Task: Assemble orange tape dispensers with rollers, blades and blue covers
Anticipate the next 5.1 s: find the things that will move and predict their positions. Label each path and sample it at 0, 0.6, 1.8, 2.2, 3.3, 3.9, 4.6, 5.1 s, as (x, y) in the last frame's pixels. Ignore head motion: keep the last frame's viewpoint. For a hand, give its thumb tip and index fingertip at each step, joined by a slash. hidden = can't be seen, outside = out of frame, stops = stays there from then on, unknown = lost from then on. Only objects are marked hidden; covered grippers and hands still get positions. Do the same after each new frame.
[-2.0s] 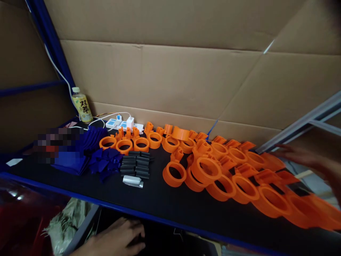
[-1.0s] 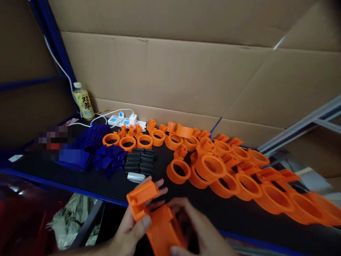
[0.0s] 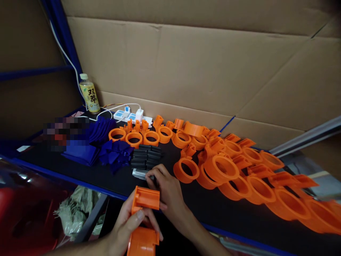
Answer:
orange tape dispenser body: (143, 226) (147, 223) (143, 219) (143, 219) (139, 227) (136, 228) (134, 223) (141, 223)
serrated metal blade: hidden (157, 185) (147, 176) (146, 175) (141, 178) (138, 181) (133, 175) (134, 174)
black roller: hidden hidden hidden (156, 152) (140, 183) (137, 188) (132, 181) (135, 179)
small blue side cap: hidden hidden hidden hidden hidden hidden (132, 140) (148, 180)
left hand: (144, 206)/(158, 204) (154, 196)/(158, 191) (147, 186)/(151, 179) (146, 184)/(150, 178) (143, 185)/(145, 182) (138, 184)/(143, 188) (134, 177)/(141, 184) (139, 178)/(139, 176)
right hand: (149, 176)/(147, 179) (168, 187)/(167, 188) (161, 156)/(156, 151) (164, 156)/(160, 151) (156, 198)/(150, 192) (125, 151)/(120, 140) (131, 140)/(130, 138) (152, 189)/(143, 173)

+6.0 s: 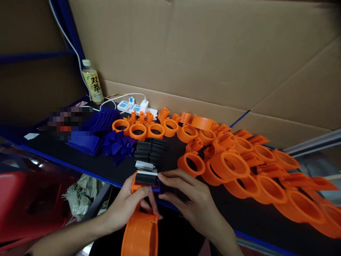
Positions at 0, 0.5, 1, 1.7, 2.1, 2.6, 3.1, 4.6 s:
orange tape dispenser body: (140, 224) (141, 227) (130, 226) (128, 220) (126, 219) (133, 215) (148, 208) (150, 209)
serrated metal blade: (148, 173) (153, 177) hidden hidden hidden hidden hidden (136, 181)
black roller: (146, 179) (151, 184) (148, 183) (144, 182) (142, 181) hidden hidden hidden
small blue side cap: (158, 186) (162, 194) (154, 193) (144, 192) (143, 190) (139, 181) (129, 170) (139, 202)
large blue cover: hidden hidden hidden hidden (84, 138) (98, 115) (149, 177) (165, 204)
left hand: (151, 185)/(150, 177) (153, 201)/(157, 176) (152, 192)/(155, 181) (156, 193)/(159, 182) (157, 191)/(164, 175) (148, 178)/(152, 177) (134, 164)/(134, 156) (157, 213)/(155, 172)
right hand: (164, 192)/(158, 179) (165, 199)/(165, 177) (147, 209)/(141, 177) (83, 128)/(83, 124) (84, 125)/(83, 128) (103, 101)/(97, 97) (150, 190)/(147, 173) (161, 180)/(161, 181)

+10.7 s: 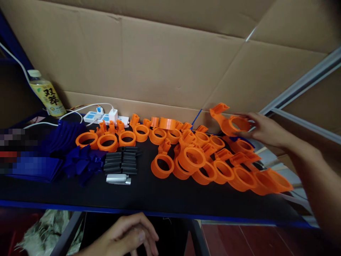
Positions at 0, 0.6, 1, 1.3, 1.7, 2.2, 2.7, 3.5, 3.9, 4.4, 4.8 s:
orange tape dispenser body: (232, 124) (123, 225) (113, 231) (116, 232) (117, 226) (123, 225) (116, 223) (116, 223) (124, 220) (120, 222) (114, 222)
serrated metal blade: hidden hidden hidden hidden (127, 167) (126, 177) (120, 173) (116, 172) (116, 171) (114, 173) (111, 174)
black roller: hidden hidden hidden hidden hidden hidden hidden (125, 142) (116, 176) (114, 178) (109, 179)
left hand: (146, 228)/(156, 237) (114, 195)/(132, 184) (119, 203)/(131, 200) (121, 201)/(131, 191) (122, 192)/(130, 188) (128, 189)/(133, 185) (117, 179)/(127, 177) (113, 178)/(120, 175) (114, 180)/(118, 172) (110, 182)/(116, 177) (106, 180)/(112, 177)
right hand: (234, 128)/(235, 113) outside/(136, 215) (128, 188)/(121, 180) (123, 191)/(122, 188) (137, 166)/(136, 167) (138, 176)/(137, 177) (128, 151)/(121, 145) (130, 143)/(126, 140) (128, 173)/(124, 167) (125, 180)/(126, 183) (117, 178)/(123, 187)

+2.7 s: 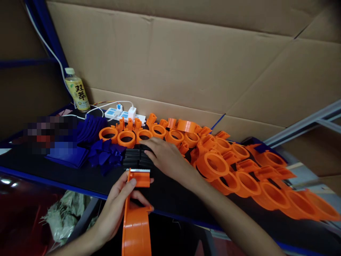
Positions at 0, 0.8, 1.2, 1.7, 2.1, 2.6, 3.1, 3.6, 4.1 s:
orange tape dispenser body: (136, 217) (136, 217) (144, 216) (138, 216) (133, 216) (130, 216) (124, 224) (124, 216) (128, 218)
serrated metal blade: (140, 170) (136, 168) (136, 167) (133, 169) (130, 169) (129, 168) (129, 171) (118, 165) (120, 164)
black roller: hidden (146, 141) (137, 172) (134, 174) (131, 174) (128, 174) (128, 177) (120, 171) (122, 170)
small blue side cap: hidden hidden hidden hidden hidden hidden hidden (116, 137) (131, 171)
left hand: (138, 175)/(145, 175) (134, 173)/(139, 171) (135, 176)/(137, 168) (130, 177)/(134, 173) (127, 174)/(131, 172) (127, 173)/(129, 170) (122, 171)/(127, 174) (115, 167)/(126, 175) (120, 167)/(127, 169)
right hand: (147, 149)/(140, 143) (151, 142)/(147, 138) (149, 171)/(146, 164) (145, 178)/(146, 181) (140, 175)/(144, 184) (137, 175)/(140, 183) (115, 140)/(105, 142) (118, 136)/(114, 135) (134, 174)/(130, 163)

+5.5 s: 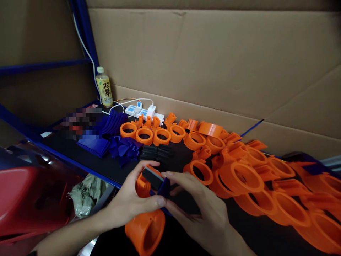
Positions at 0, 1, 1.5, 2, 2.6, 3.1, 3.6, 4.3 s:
orange tape dispenser body: (145, 219) (141, 218) (141, 214) (152, 216) (155, 212) (160, 212) stops
serrated metal blade: (155, 171) (147, 179) hidden hidden (139, 169) (145, 172) (147, 177) (153, 188)
small blue side cap: (162, 189) (149, 189) (145, 183) (139, 185) (142, 183) (148, 188) (149, 195) (152, 208)
large blue cover: hidden hidden (116, 107) (160, 184) (165, 193) (172, 198) (174, 205) (173, 213)
left hand: (163, 196)/(159, 166) (161, 190)/(160, 181) (151, 179)/(158, 174) (134, 171)/(146, 160) (140, 171)/(147, 160) (147, 176)/(151, 163) (164, 200)/(159, 165) (168, 223)/(167, 174)
right hand: (168, 196)/(167, 176) (106, 107)/(114, 104) (121, 91)/(118, 82) (159, 185)/(155, 168) (161, 201)/(157, 176) (165, 204)/(162, 180) (171, 197)/(168, 182) (173, 196)/(170, 187)

